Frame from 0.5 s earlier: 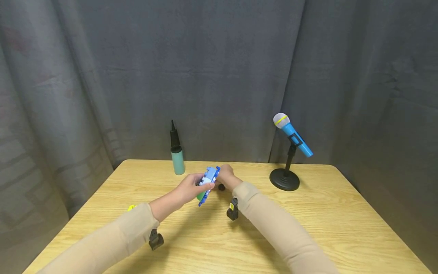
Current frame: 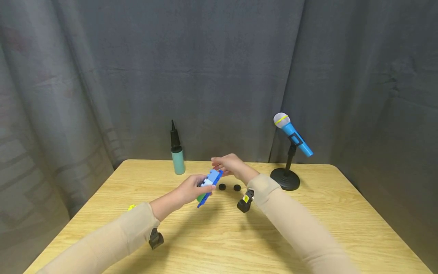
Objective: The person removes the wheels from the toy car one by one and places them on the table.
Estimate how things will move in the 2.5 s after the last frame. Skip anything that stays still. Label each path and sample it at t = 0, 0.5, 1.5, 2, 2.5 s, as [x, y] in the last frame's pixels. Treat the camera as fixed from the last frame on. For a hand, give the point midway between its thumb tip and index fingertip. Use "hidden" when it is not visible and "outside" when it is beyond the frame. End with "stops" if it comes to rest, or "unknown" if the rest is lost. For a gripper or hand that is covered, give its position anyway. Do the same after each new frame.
blue and green toy block car: [209, 186] [210, 189] [219, 178] [222, 182] [230, 202]
left hand: [216, 187] [218, 191] [210, 181] [211, 184] [219, 205]
right hand: [213, 164] [216, 173] [233, 172] [237, 179] [244, 200]

